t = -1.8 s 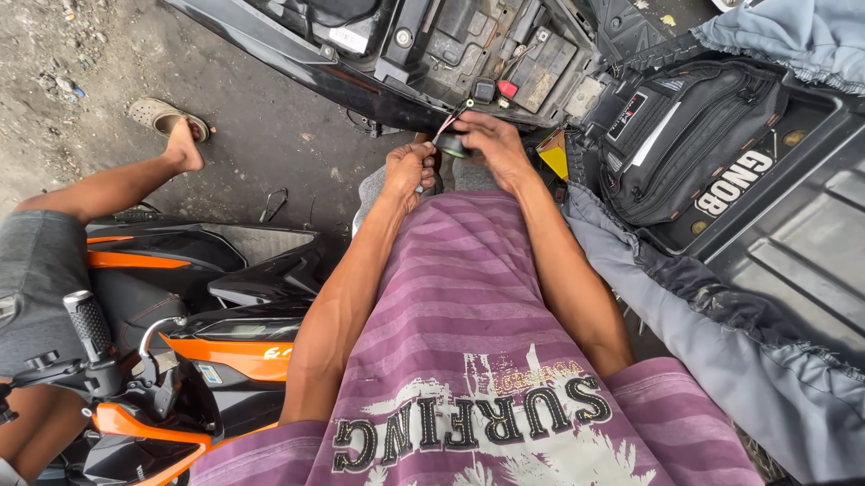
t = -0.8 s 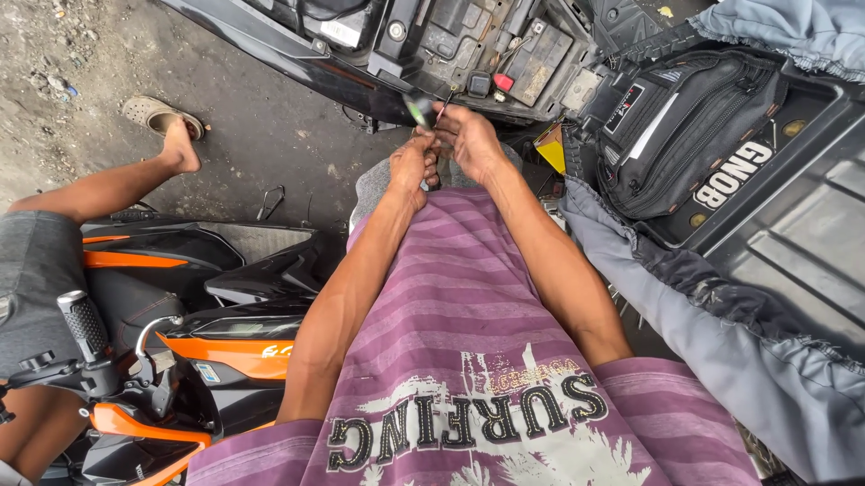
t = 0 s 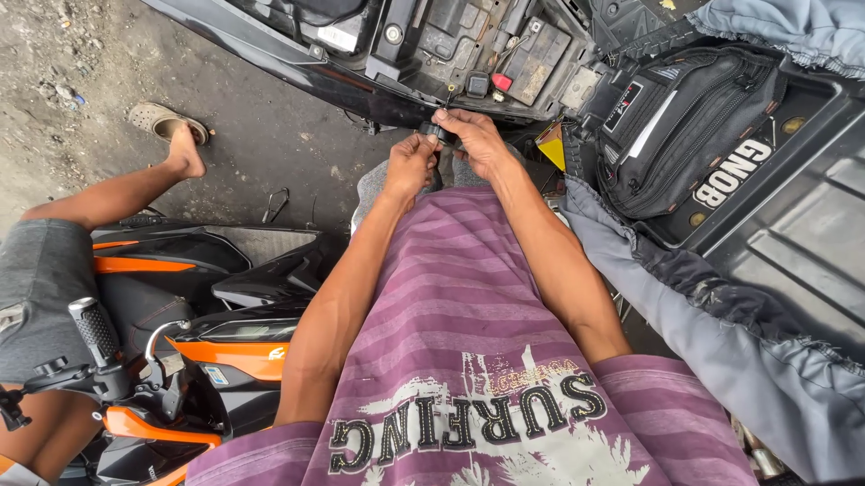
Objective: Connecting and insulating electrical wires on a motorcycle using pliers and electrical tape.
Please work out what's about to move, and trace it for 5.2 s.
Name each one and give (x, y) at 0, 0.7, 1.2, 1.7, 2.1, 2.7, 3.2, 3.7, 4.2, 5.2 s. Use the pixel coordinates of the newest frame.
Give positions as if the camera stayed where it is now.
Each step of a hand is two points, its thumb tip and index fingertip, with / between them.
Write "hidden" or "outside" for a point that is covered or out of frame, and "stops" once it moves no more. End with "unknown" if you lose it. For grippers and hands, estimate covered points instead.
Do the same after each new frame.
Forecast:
black electrical tape roll with green core: (437, 132) (457, 132) (439, 124) (419, 116) (450, 127) (446, 118) (441, 109) (452, 134) (450, 136) (456, 131)
short wire lead with white connector and ring terminal: (432, 142) (436, 127) (432, 126) (441, 128) (432, 123) (436, 124) (439, 143) (433, 127) stops
left hand: (434, 135)/(439, 146) (431, 128)/(435, 134) (432, 129)/(428, 122) (437, 142)/(400, 113) (431, 132)/(429, 123) (431, 128)/(437, 130) (440, 134)/(438, 139) (429, 131)/(435, 131) (430, 132)/(436, 132) (433, 119)/(436, 122)
right hand: (432, 112)/(432, 116) (435, 126)/(441, 125) (437, 117)/(434, 117) (460, 86)/(430, 105) (457, 129)/(447, 113) (442, 122)/(443, 124) (472, 73)/(431, 102) (463, 125)/(454, 111) (440, 117)/(446, 120) (442, 126)/(448, 115)

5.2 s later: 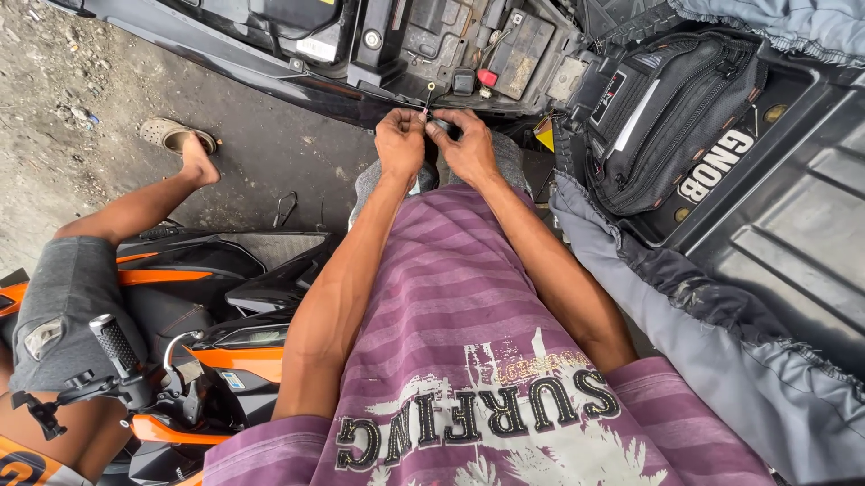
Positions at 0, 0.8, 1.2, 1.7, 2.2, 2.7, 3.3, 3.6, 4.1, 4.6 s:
black electrical tape roll with green core: (442, 127) (419, 106) (444, 127) (442, 129) (438, 128) (444, 206) (478, 127) (266, 8) outside outside
short wire lead with white connector and ring terminal: (423, 119) (428, 135) (425, 126) (429, 124) (428, 131) (424, 109) (420, 113) (401, 159) (371, 112) (461, 13)
left hand: (419, 116)/(423, 119) (422, 124)/(382, 104) (420, 120)/(395, 98) (429, 117)/(430, 118) (428, 115)/(432, 114) (427, 111)/(424, 114) (428, 125)/(418, 104) (412, 155)/(413, 151) (359, 136)/(348, 122) outside
right hand: (427, 123)/(433, 111) (437, 85)/(414, 108) (455, 123)/(447, 112) (441, 130)/(433, 111) (435, 128)/(434, 114) (426, 206)/(429, 203) (472, 132)/(479, 102) (279, 49)/(258, 21) outside (473, 66)/(477, 64)

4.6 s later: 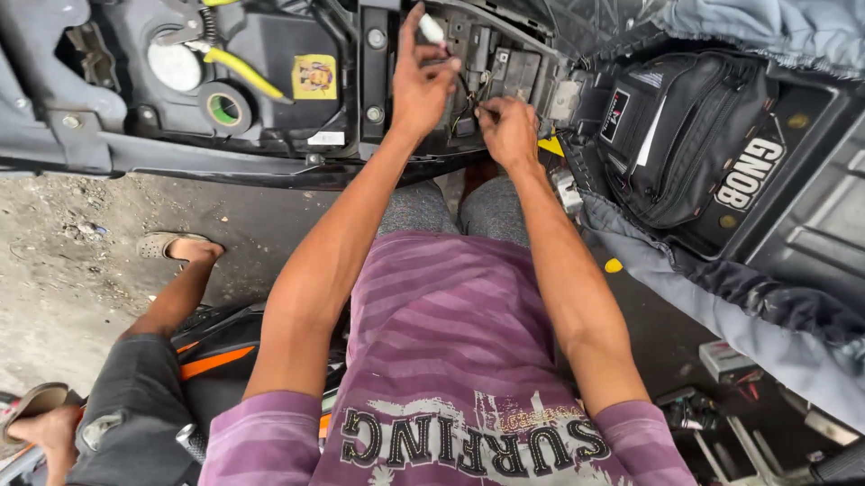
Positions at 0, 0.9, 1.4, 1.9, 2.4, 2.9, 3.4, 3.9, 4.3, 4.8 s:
short wire lead with white connector and ring terminal: (459, 74) (454, 72) (448, 80) stops
left hand: (458, 66)/(423, 9) (462, 100)/(459, 97) (465, 99)/(462, 100) (463, 93)/(460, 95) (456, 83)/(447, 92) (457, 88)/(456, 98) (456, 89)/(455, 98) (460, 88)/(457, 91) (455, 89)/(453, 93) (460, 100)/(458, 95)
right hand: (477, 113)/(479, 108) (479, 115)/(475, 116) (480, 117)/(482, 122) (487, 127)/(483, 95) (486, 133)/(488, 112) (485, 129)/(487, 110) (486, 133)/(487, 111) (482, 129)/(481, 99) (481, 109)/(471, 104) (490, 94)/(493, 74)

